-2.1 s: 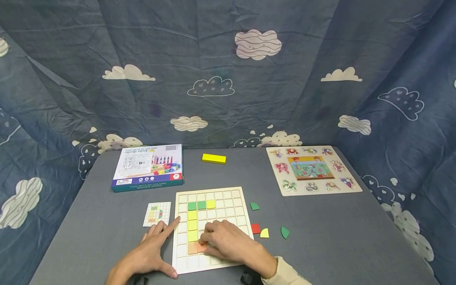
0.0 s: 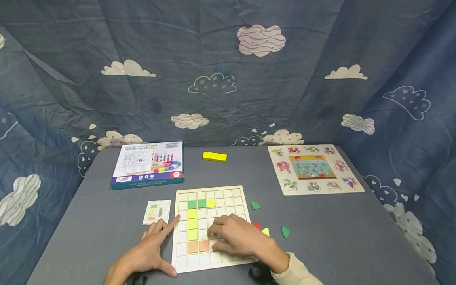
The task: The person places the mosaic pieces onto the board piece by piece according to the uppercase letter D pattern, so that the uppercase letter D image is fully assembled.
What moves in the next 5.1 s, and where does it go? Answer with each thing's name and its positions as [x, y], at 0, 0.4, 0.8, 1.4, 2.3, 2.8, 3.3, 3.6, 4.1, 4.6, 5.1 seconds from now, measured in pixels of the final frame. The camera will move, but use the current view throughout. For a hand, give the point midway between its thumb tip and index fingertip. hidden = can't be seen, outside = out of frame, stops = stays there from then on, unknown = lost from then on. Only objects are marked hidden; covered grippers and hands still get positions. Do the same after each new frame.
yellow quarter-circle tile: [266, 231] [266, 231] [265, 231] [265, 232] [266, 232] [261, 221] [252, 216] [246, 214] [235, 216] [230, 217] [219, 228]
right hand: [217, 240] [242, 228] [264, 229] [269, 232] [271, 233] [264, 220] [255, 217] [249, 217] [240, 214] [235, 216] [225, 225]

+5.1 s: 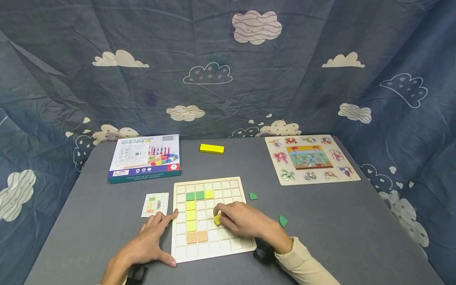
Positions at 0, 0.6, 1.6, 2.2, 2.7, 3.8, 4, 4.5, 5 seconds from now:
wooden grid board: [211, 217] [211, 217] [211, 217] [211, 217] [211, 214] [212, 207] stops
yellow quarter-circle tile: [217, 219] [215, 228] [212, 234] [213, 234] [212, 231] [213, 224] stops
right hand: [223, 216] [221, 228] [219, 234] [217, 236] [220, 240] [229, 224] [238, 222] [258, 218] [276, 218]

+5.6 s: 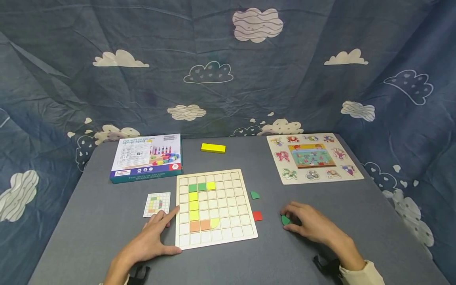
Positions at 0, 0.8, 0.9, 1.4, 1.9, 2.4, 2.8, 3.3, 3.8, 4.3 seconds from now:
green quarter-circle tile: [286, 220] [267, 207] [263, 206] [246, 203] [232, 202] [228, 201] [226, 202] [226, 206] stops
right hand: [287, 220] [271, 207] [268, 206] [251, 203] [237, 202] [233, 203] [230, 201] [232, 207] [231, 208] [230, 211]

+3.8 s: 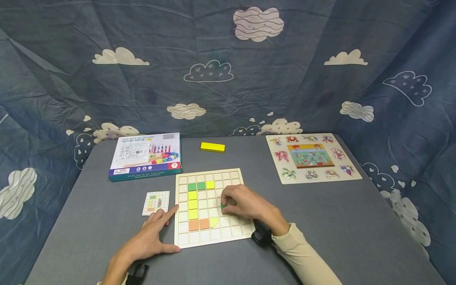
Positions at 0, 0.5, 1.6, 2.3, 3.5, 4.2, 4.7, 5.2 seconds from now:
red square tile: [256, 215] [256, 215] [256, 215] [256, 215] [256, 215] [257, 213] [253, 205] [241, 202]
right hand: [230, 208] [229, 210] [229, 209] [242, 208] [263, 216] [263, 212] [261, 204] [248, 201]

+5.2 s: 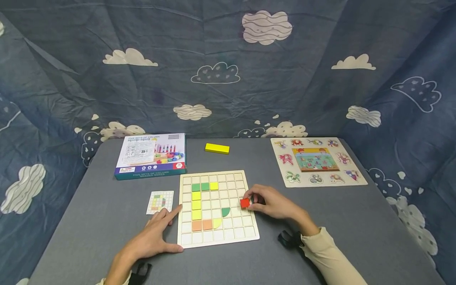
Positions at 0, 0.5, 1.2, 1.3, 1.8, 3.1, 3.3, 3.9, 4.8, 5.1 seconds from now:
red square tile: [245, 203] [232, 200] [226, 201] stops
right hand: [252, 203] [239, 199] [233, 200] [233, 200] [235, 200] [255, 195] [259, 194] [262, 196] [260, 191] [258, 188]

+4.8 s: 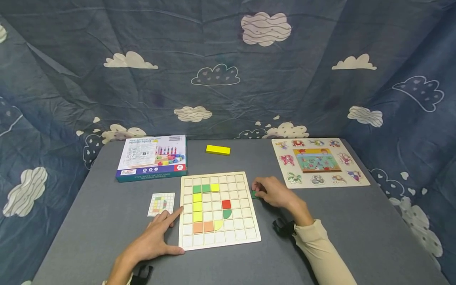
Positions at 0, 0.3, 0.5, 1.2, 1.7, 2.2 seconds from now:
green quarter-circle tile: [254, 194] [253, 192] [251, 191] [236, 189] [227, 191] hidden
right hand: [261, 192] [259, 190] [257, 189] [243, 187] [233, 189] unknown

